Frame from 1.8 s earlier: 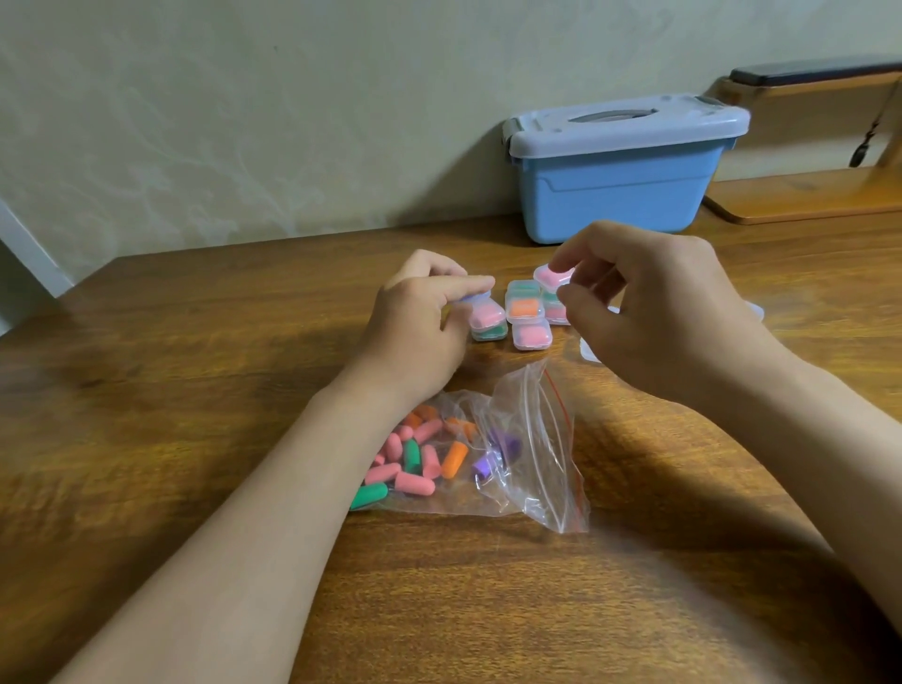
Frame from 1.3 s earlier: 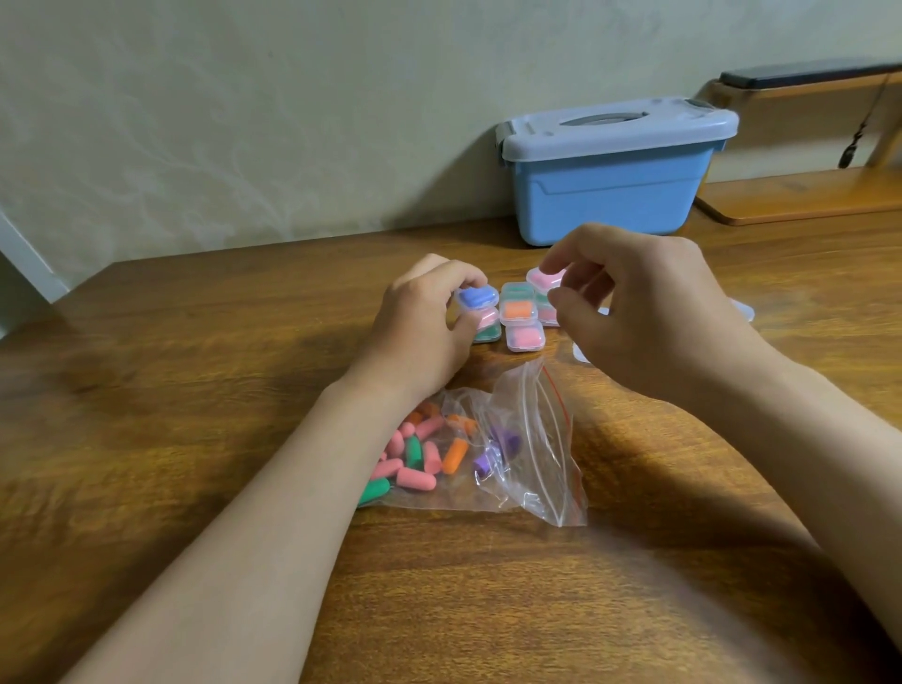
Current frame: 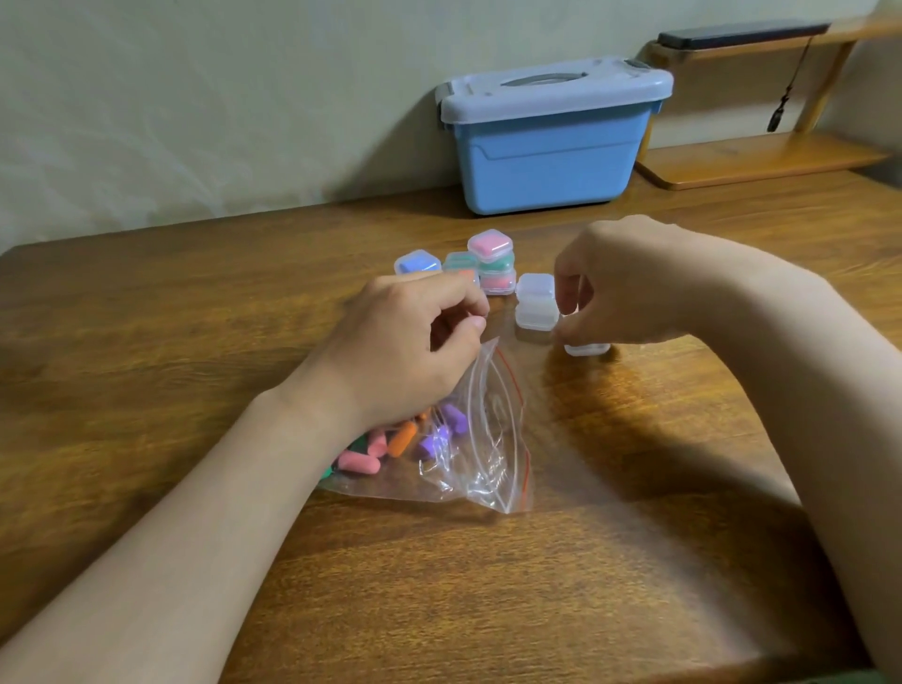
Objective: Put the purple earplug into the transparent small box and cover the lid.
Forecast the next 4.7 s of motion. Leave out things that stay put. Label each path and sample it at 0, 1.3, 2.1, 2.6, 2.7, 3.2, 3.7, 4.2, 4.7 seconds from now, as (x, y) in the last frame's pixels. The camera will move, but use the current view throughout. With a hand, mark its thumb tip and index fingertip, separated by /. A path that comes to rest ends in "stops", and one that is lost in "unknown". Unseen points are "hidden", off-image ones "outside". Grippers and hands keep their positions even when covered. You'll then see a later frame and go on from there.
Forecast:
small clear hinged box: (586, 343) (462, 258) (474, 253) (448, 273) (439, 272) (424, 291) (424, 300) stops
clear zip bag of earplugs: (434, 440) (434, 440) (434, 440) (434, 440) (434, 440) (418, 441) (408, 433) (403, 428) (414, 426)
purple foam earplug: (435, 441) (435, 441) (435, 441) (435, 441) (435, 441) (435, 441) (435, 441) (435, 441) (447, 382)
purple foam earplug: (454, 419) (454, 419) (454, 419) (454, 419) (454, 419) (454, 419) (454, 419) (444, 403) (463, 357)
left hand: (475, 314)/(487, 312) (450, 275)/(454, 251) (461, 272)/(464, 238) (403, 225)/(423, 210) (397, 223)/(420, 212) (414, 278)/(429, 232) (414, 286)/(430, 240) (411, 288)/(429, 247) (412, 296)/(430, 252)
right hand: (546, 335)/(556, 317) (463, 280)/(458, 246) (477, 277)/(457, 231) (458, 293)/(432, 214) (450, 296)/(432, 216) (497, 388)/(500, 392) (469, 403)/(439, 417) (443, 415)/(413, 419) (472, 383)/(459, 398)

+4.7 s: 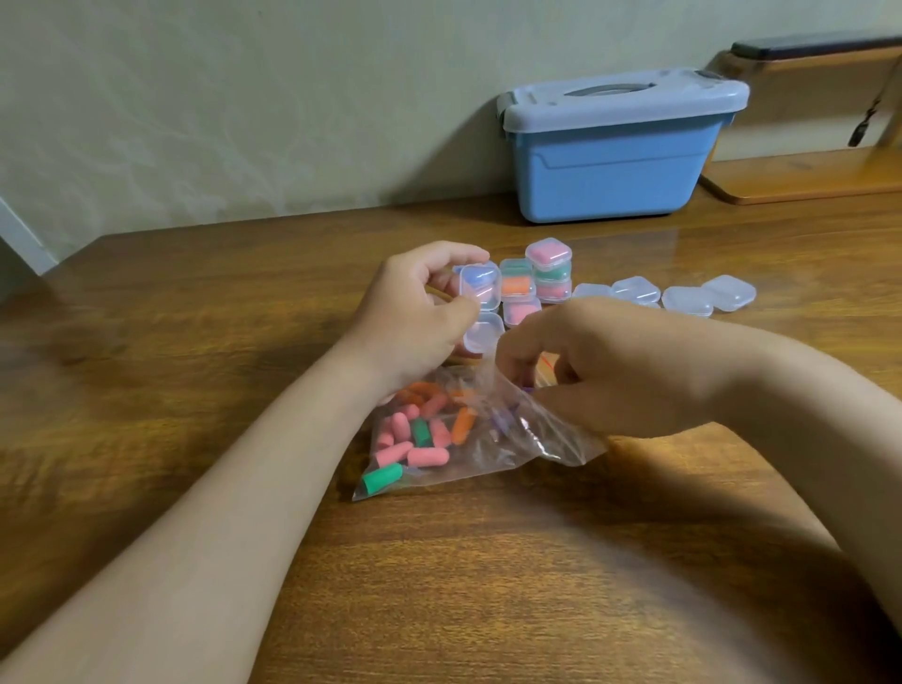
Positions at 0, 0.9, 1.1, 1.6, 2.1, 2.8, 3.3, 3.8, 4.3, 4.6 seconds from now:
small clear hinged box: (481, 309) (511, 282) (517, 283) (514, 281) (501, 278) (496, 270) (505, 262) (517, 268) (522, 273) (515, 279)
clear zip bag of earplugs: (469, 427) (499, 418) stops
purple foam earplug: (503, 385) (535, 278) (519, 291) (520, 304) (504, 290) (500, 284) (506, 276) (517, 268) stops
purple foam earplug: (523, 363) (567, 275) (557, 282) (556, 289) (515, 302) (511, 295) (516, 281) (520, 278) (525, 285) (512, 287)
left hand: (470, 300)/(491, 258) (485, 275)/(506, 215) (489, 278)/(514, 220) (513, 299)/(518, 232) (500, 285)/(504, 228) (496, 274)/(494, 221) (500, 268)/(511, 227) (520, 288)/(530, 243) (506, 264)/(527, 256) (497, 278)/(529, 258)
right hand: (530, 390)/(519, 403) (541, 284)/(553, 279) (529, 295)/(529, 293) (529, 305)/(521, 300) (527, 304)/(510, 291) (527, 305)/(506, 290) (532, 281)/(523, 263) (550, 260)/(544, 240) (565, 253)/(535, 231) (559, 256)/(531, 240)

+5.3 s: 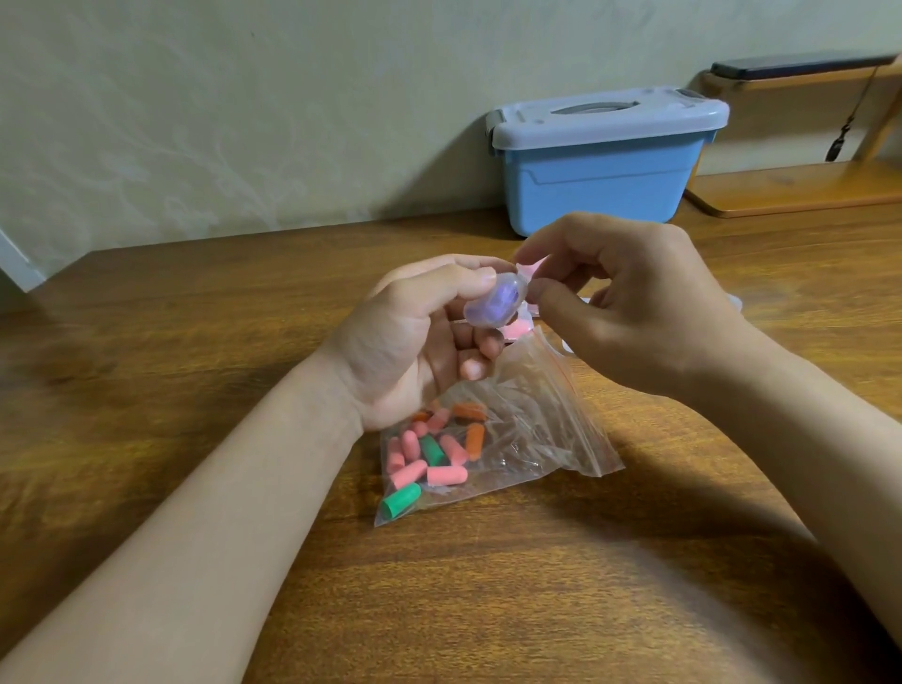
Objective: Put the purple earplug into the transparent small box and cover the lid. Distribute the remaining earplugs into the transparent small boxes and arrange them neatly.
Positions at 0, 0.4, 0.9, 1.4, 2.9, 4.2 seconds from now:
small clear hinged box: (496, 300) (487, 310) (465, 275) (503, 282) stops
small clear hinged box: (569, 346) (569, 346) (569, 346) (569, 346) (569, 346) (522, 284)
purple foam earplug: (499, 293) (487, 304) (466, 268) (503, 281) stops
purple foam earplug: (493, 306) (483, 318) (466, 285) (506, 286) stops
left hand: (500, 282)/(520, 277) (493, 286)/(513, 281) (465, 260)/(471, 249) (490, 287)/(483, 247) (490, 309)/(511, 298) (519, 298)/(513, 283)
right hand: (538, 282)/(516, 262) (545, 274)/(520, 259) (568, 255)/(540, 245) (523, 281)/(508, 259) (589, 313)/(573, 299) (527, 280)/(514, 270)

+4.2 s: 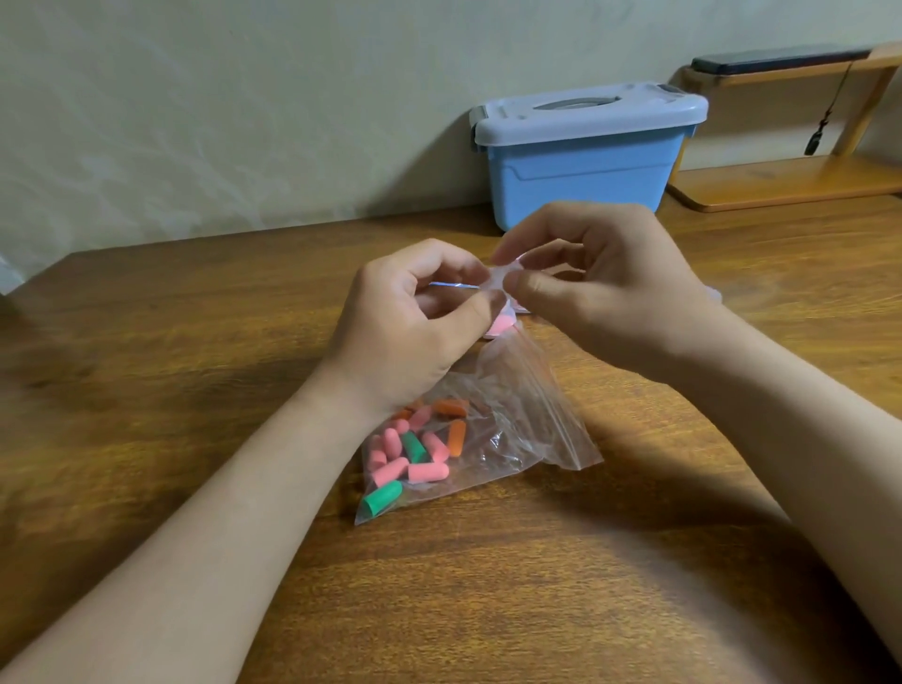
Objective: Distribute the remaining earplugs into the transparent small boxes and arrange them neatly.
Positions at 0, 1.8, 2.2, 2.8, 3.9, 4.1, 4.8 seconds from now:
small clear hinged box: (500, 279) (446, 307) (448, 308) (448, 309) (436, 306) (441, 308) (448, 313)
clear zip bag of earplugs: (475, 427) (443, 438) (432, 440) (421, 454) (452, 409) (453, 418) (437, 437)
pink foam earplug: hidden hidden hidden hidden (478, 425) (469, 442) (459, 465)
left hand: (498, 294)/(492, 279) (443, 294)/(462, 275) (440, 303)/(462, 286) (436, 304)/(461, 285) (416, 295)/(445, 274) (418, 293)/(447, 276) (429, 292)/(455, 274)
right hand: (506, 275)/(493, 265) (459, 442)/(463, 434) (451, 447)/(448, 447) (438, 461)/(438, 446) (515, 390)/(486, 398) (497, 419)/(472, 418) (461, 475)/(463, 450)

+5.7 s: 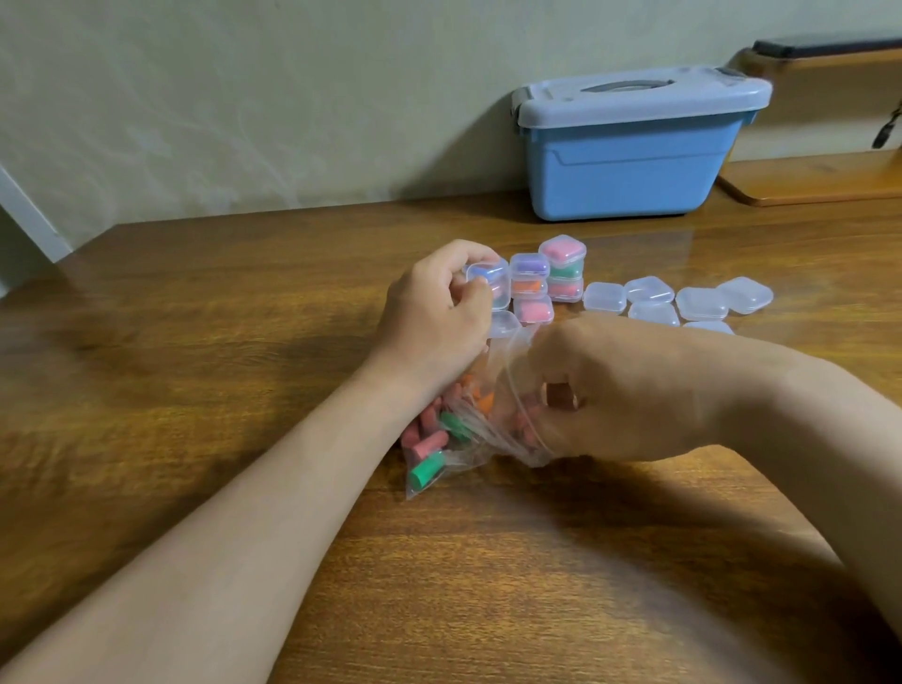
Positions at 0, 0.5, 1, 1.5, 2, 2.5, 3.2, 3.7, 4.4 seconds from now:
small clear hinged box: (492, 299) (492, 287) (526, 274) (529, 276) (522, 267) (514, 260) (515, 258) (524, 260) (529, 277)
clear zip bag of earplugs: (476, 413) (500, 409) (517, 423) stops
pink foam earplug: (530, 406) (571, 263) (527, 278) (522, 295) (520, 288) (515, 286) (519, 277) (523, 272) (526, 278)
pink foam earplug: (527, 432) (601, 272) (563, 287) (563, 277) (564, 267) (525, 277) (529, 283) (531, 275) (532, 284)
left hand: (475, 276)/(502, 259) (483, 272)/(508, 255) (496, 260)/(520, 217) (507, 268)/(534, 228) (533, 273)/(529, 227) (515, 269)/(520, 247) (504, 260)/(519, 244) (515, 284)/(542, 254) (528, 290)/(537, 271)
right hand: (529, 421)/(516, 437) (613, 263)/(584, 274) (560, 286)/(521, 287) (564, 290)/(528, 309) (571, 260)/(548, 251) (539, 280)/(526, 268) (543, 295)/(527, 265) (543, 270)/(532, 253) (545, 280)/(533, 261)

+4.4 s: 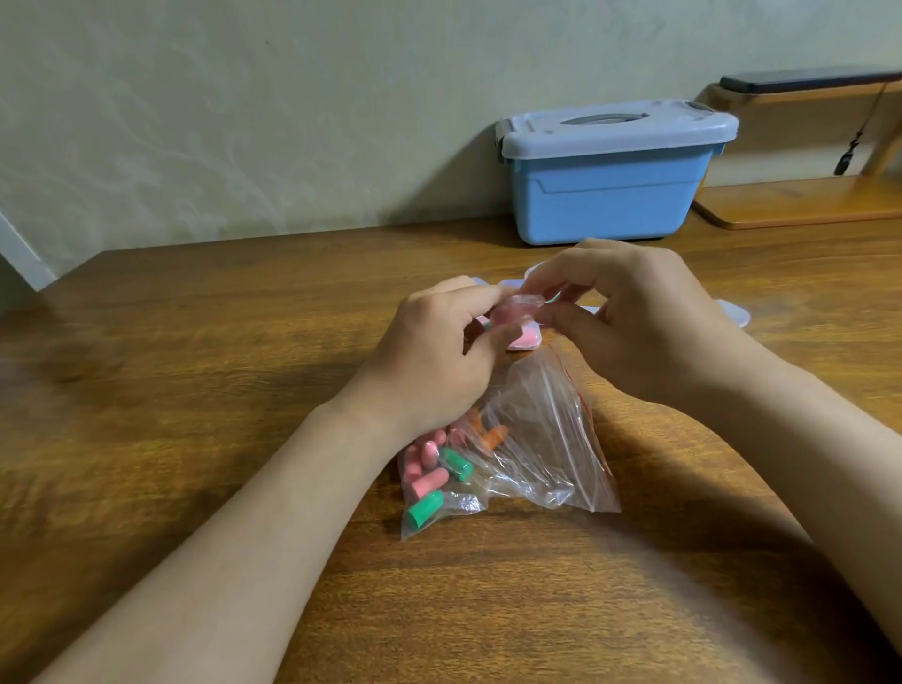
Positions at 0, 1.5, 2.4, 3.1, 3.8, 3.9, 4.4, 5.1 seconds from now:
small clear hinged box: (516, 309) (524, 331) (540, 357) stops
small clear hinged box: (695, 365) (695, 365) (695, 365) (708, 367) (587, 285) (558, 275) (540, 274) (544, 279)
pink foam earplug: (513, 306) (523, 326) (538, 354) stops
pink foam earplug: (519, 313) (525, 333) (540, 361) stops
left hand: (516, 317)/(523, 298) (460, 298)/(480, 284) (495, 311)/(515, 304) (552, 329)/(559, 323) (577, 323)/(545, 242) (560, 311)/(528, 232) (529, 303)/(521, 250) (530, 301)/(526, 263)
right hand: (531, 307)/(519, 290) (541, 328)/(520, 306) (655, 229)/(639, 227) (666, 347)/(687, 330) (595, 247)/(587, 268) (568, 234)/(567, 258) (552, 306)/(533, 249) (546, 300)/(528, 259)

